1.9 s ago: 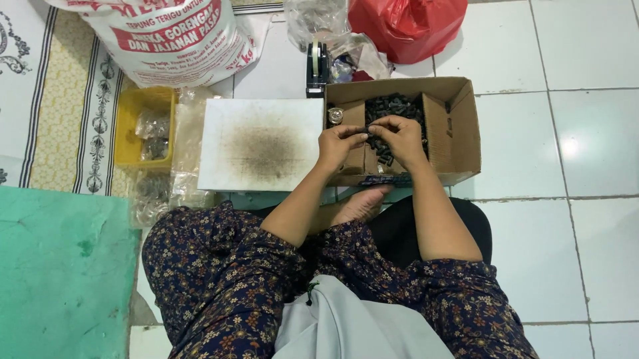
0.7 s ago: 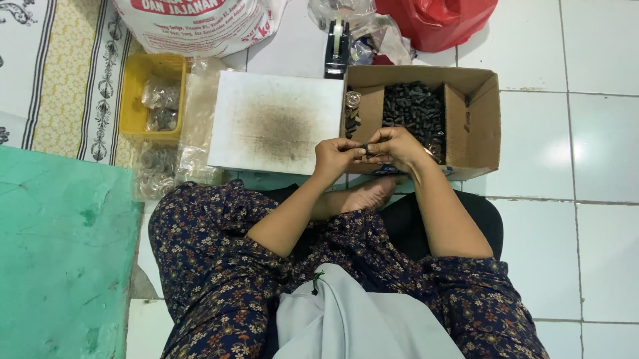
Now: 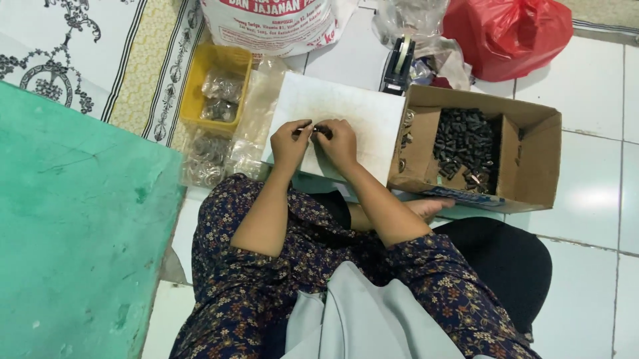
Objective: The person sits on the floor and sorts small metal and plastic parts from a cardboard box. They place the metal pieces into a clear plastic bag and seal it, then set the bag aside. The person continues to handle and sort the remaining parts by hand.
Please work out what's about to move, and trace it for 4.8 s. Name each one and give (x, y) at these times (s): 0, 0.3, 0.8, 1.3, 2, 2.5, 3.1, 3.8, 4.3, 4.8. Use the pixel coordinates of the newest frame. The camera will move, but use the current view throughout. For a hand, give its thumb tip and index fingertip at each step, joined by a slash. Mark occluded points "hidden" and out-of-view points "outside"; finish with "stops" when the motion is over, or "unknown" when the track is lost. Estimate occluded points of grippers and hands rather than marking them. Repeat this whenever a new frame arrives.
small black cylindrical part: (300, 132) (305, 131) (315, 127) stops
small black cylindrical part: hidden hidden hidden hidden hidden hidden (464, 138) (406, 156) (393, 177) (390, 185)
left hand: (310, 127)/(309, 121) (315, 129)/(313, 125) (338, 117)/(335, 108) (456, 140)/(467, 137) (455, 133)/(458, 135) (468, 138)/(472, 130) (471, 141)/(465, 135) (405, 162)/(402, 154) (389, 183)/(388, 174) (387, 186)/(388, 177)
right hand: (317, 135)/(317, 126) (320, 136)/(320, 123) (467, 139)/(472, 128) (468, 137)/(470, 132) (471, 139)/(470, 131) (471, 138)/(471, 134) (485, 133)/(487, 132) (413, 156)/(416, 150) (395, 185)/(396, 178) (389, 185)/(391, 182)

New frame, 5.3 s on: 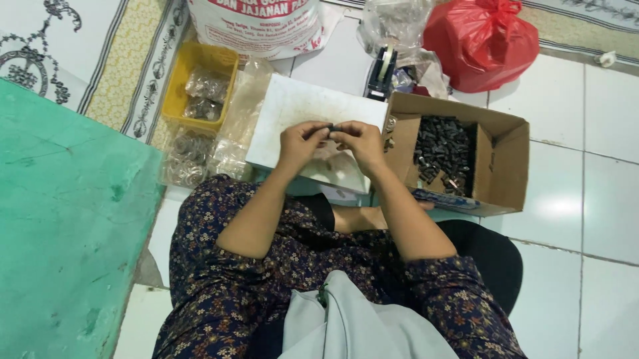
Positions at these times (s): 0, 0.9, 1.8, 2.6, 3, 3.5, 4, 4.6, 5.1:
small black cylindrical part: (332, 128) hidden (302, 124) stops
small black cylindrical part: hidden hidden hidden (451, 145) (453, 146) (447, 147) (436, 148) (437, 159) (393, 143)
left hand: (327, 130)/(328, 123) (311, 112)/(313, 101) (429, 155)/(427, 143) (453, 149)/(448, 136) (453, 149)/(449, 142) (444, 148)/(440, 144) (434, 149)/(432, 145) (437, 158)/(436, 153) (387, 142)/(386, 138)
right hand: (329, 136)/(334, 129) (352, 127)/(349, 113) (440, 148)/(441, 144) (456, 142)/(458, 142) (458, 143)/(457, 142) (454, 142)/(459, 137) (444, 148)/(446, 146) (434, 162)/(437, 160) (390, 148)/(396, 141)

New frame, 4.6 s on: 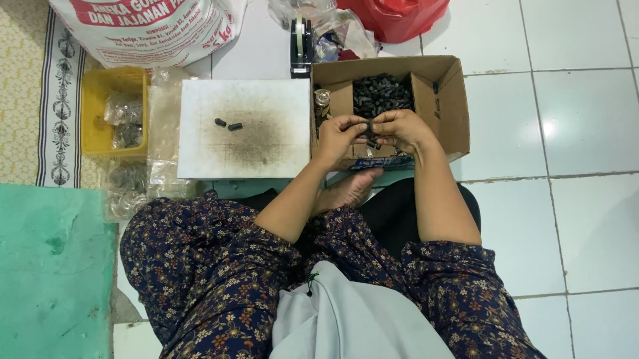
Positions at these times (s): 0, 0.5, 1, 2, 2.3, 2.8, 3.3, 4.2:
small black cylindrical part: (369, 125) (320, 121) (229, 129) (232, 122) (219, 122) (209, 124) (209, 119) (221, 126)
left hand: (367, 125)/(367, 119) (314, 122)/(315, 117) (216, 141)/(209, 130) (221, 140)/(217, 131) (227, 136)/(213, 122) (214, 126)/(206, 120) (214, 125)/(206, 119) (217, 131)/(213, 123)
right hand: (368, 128)/(371, 125) (316, 127)/(323, 118) (228, 134)/(229, 127) (235, 122)/(231, 116) (225, 125)/(224, 117) (232, 130)/(230, 124) (213, 117)/(215, 110) (225, 128)/(226, 120)

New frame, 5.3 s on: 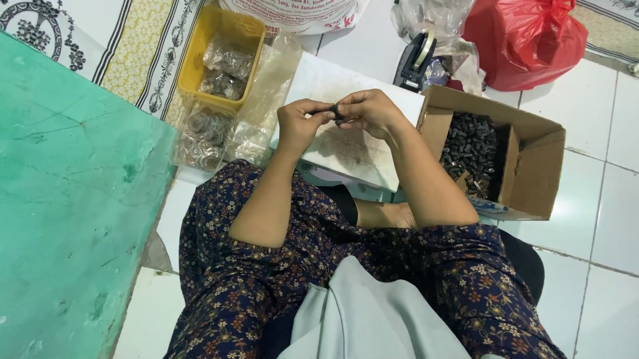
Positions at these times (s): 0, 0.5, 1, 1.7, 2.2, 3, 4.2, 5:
small black cylindrical part: (336, 112) (316, 92) (313, 102) (316, 116) (319, 116) hidden (322, 118) (322, 118)
left hand: (330, 113)/(332, 105) (316, 98)/(315, 89) (319, 107)/(316, 100) (318, 122)/(317, 113) (318, 123)/(317, 111) (359, 108)/(362, 96) (491, 152)/(487, 138) (487, 151)/(484, 145)
right hand: (333, 110)/(337, 110) (333, 92)/(337, 89) (333, 103)/(333, 95) (327, 115)/(329, 111) (330, 117)/(329, 112) (502, 152)/(506, 143) (495, 147)/(493, 143) (485, 146)/(488, 143)

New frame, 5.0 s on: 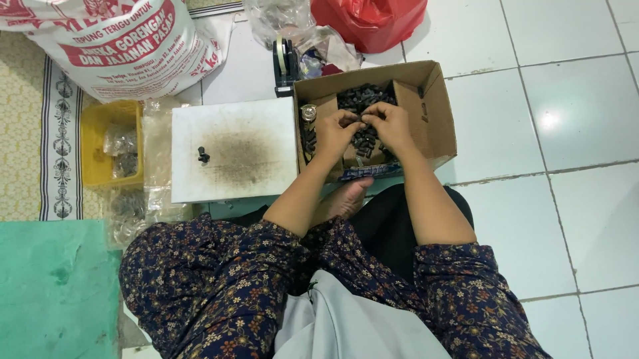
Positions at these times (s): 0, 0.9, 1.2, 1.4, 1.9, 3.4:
small black cylindrical part: (360, 119) (343, 126) (340, 127) (335, 133) (318, 161) (228, 141)
left hand: (360, 121)/(357, 116) (342, 125)/(342, 124) (338, 127)/(339, 125) (333, 130)/(334, 129) (314, 161)/(317, 157) (189, 149)/(185, 137)
right hand: (363, 115)/(364, 111) (353, 116)/(355, 111) (345, 121)/(345, 117) (339, 129)/(340, 125) (318, 162)/(320, 155) (225, 148)/(217, 136)

